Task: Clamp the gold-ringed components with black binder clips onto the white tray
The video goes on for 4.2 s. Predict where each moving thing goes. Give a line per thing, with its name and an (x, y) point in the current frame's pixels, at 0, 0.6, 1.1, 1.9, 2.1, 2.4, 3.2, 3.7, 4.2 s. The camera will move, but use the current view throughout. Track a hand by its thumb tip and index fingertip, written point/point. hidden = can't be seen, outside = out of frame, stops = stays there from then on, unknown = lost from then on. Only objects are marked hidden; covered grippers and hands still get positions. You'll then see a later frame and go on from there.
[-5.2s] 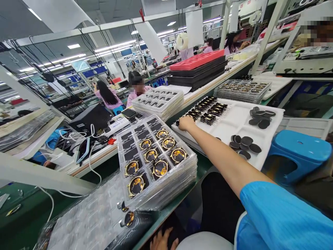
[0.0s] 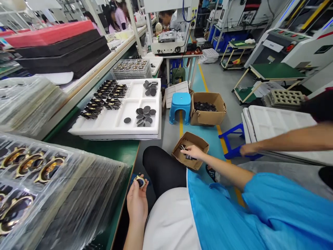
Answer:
gold-ringed component: (139, 181) (142, 146) (141, 115) (129, 114) (134, 117) (144, 135) outside outside outside
gold-ringed component: hidden hidden (145, 115) (153, 106) (153, 107) (154, 122) (8, 144) (4, 159) (4, 159)
left hand: (135, 180)/(140, 178) (141, 147)/(149, 147) (141, 108)/(146, 118) (135, 112)/(126, 107) (131, 111)/(132, 110) (142, 132)/(144, 128) outside unknown
right hand: (179, 151)/(183, 154) (147, 151)/(144, 146) (144, 122)/(136, 112) (151, 110)/(152, 104) (153, 111)/(152, 107) (157, 125)/(152, 120) (10, 139)/(3, 139) (59, 110)/(62, 110) (98, 110)/(106, 107)

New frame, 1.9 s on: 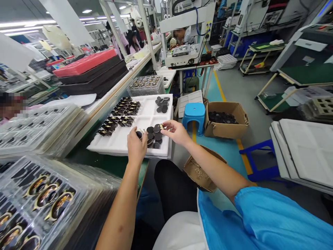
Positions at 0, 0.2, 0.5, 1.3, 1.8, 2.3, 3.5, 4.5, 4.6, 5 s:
gold-ringed component: (139, 135) (143, 141) (151, 163) outside outside stops
gold-ringed component: (163, 127) (162, 131) (163, 149) (34, 173) (30, 182) stops
gold-ringed component: hidden hidden hidden hidden hidden (118, 126) (143, 214) (156, 218) (157, 221) (154, 219)
black binder clip: hidden hidden hidden hidden hidden hidden (142, 207) (151, 212) (151, 212) (177, 183)
left hand: (145, 133)/(137, 127) (140, 136)/(142, 133) (150, 162)/(153, 154) outside unknown
right hand: (160, 132)/(162, 125) (162, 137)/(162, 130) (165, 154)/(161, 146) (37, 168)/(32, 168) (79, 133)/(82, 132) (112, 128)/(119, 126) (147, 221)/(150, 218) (149, 206)/(152, 206) (148, 206)/(154, 208) (168, 184)/(175, 186)

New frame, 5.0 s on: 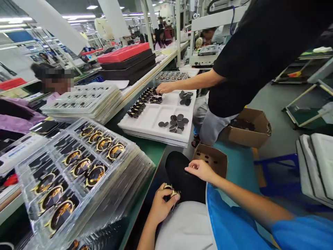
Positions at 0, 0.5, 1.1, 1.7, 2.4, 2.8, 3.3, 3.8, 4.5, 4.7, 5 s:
gold-ringed component: (170, 191) (165, 180) (168, 182) (169, 173) (159, 119) (160, 121) (162, 123) (156, 166) (154, 189) (152, 192) (151, 194)
gold-ringed component: hidden hidden hidden hidden (174, 117) (176, 117) (180, 109) (174, 121) (172, 110) (171, 115) (170, 112)
black binder clip: (176, 199) (174, 187) (177, 188) (206, 161) hidden hidden hidden hidden hidden hidden hidden
left hand: (179, 194)/(177, 201) (167, 178)/(172, 179) (169, 183)/(175, 182) (170, 171)/(175, 175) (164, 121)/(160, 117) (163, 122)/(158, 118) (157, 117)/(165, 120) (150, 163)/(159, 158) (148, 187)/(159, 179) (146, 188)/(157, 181) (144, 189)/(155, 182)
right hand: (184, 167)/(189, 171) (173, 196)/(170, 192) (170, 195)/(171, 195) (203, 166)/(205, 158) (169, 121)/(171, 117) (170, 121)/(174, 116) (182, 103)/(179, 109) (172, 125)/(169, 119) (168, 117)/(168, 110) (166, 122)/(166, 115) (164, 119)/(164, 112)

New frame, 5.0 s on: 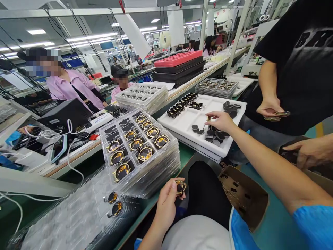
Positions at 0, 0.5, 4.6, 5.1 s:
gold-ringed component: (180, 187) (129, 190) hidden hidden
gold-ringed component: (211, 118) (190, 109) hidden hidden
left hand: (176, 179)/(184, 179) (124, 182)/(130, 173) unknown
right hand: (202, 123)/(204, 117) (189, 111)/(190, 108) unknown

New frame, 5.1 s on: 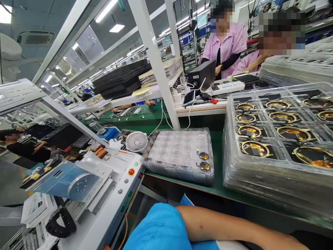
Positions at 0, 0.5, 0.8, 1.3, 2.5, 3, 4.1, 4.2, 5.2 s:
gold-ringed component: hidden outside outside outside outside outside (276, 88) (270, 82) (259, 91)
gold-ringed component: hidden hidden hidden hidden hidden hidden outside outside (308, 84)

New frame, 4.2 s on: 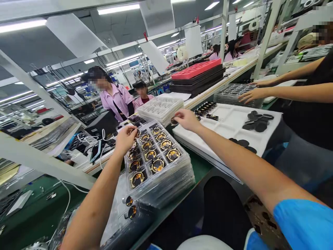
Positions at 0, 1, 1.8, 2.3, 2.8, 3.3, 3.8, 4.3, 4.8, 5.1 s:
gold-ringed component: (175, 120) (153, 126) stops
gold-ringed component: hidden (192, 118) (226, 171) (201, 202) (202, 203) (207, 210) (221, 222) (213, 203) (201, 194) (213, 199)
black binder clip: hidden hidden (230, 167) (198, 190) (202, 195) (208, 203) (217, 209) (274, 217) hidden hidden
black binder clip: hidden hidden hidden (210, 215) (205, 223) (214, 227) (223, 235) (220, 220) (217, 218) (224, 217)
left hand: (137, 132)/(136, 130) (142, 132)/(142, 129) (170, 190)/(174, 180) (196, 197)/(197, 197) (204, 205)/(208, 213) (216, 221)/(214, 226) (228, 229)/(225, 229) (223, 210)/(222, 215) (206, 195)/(210, 198) (214, 198)/(219, 197)
right hand: (175, 118)/(174, 117) (192, 122)/(192, 121) (231, 175)/(223, 175) (203, 200)/(198, 204) (205, 211)/(207, 219) (210, 208)/(210, 205) (217, 200)/(218, 207) (257, 214)/(264, 208) (214, 227)/(214, 216) (212, 214)/(216, 219)

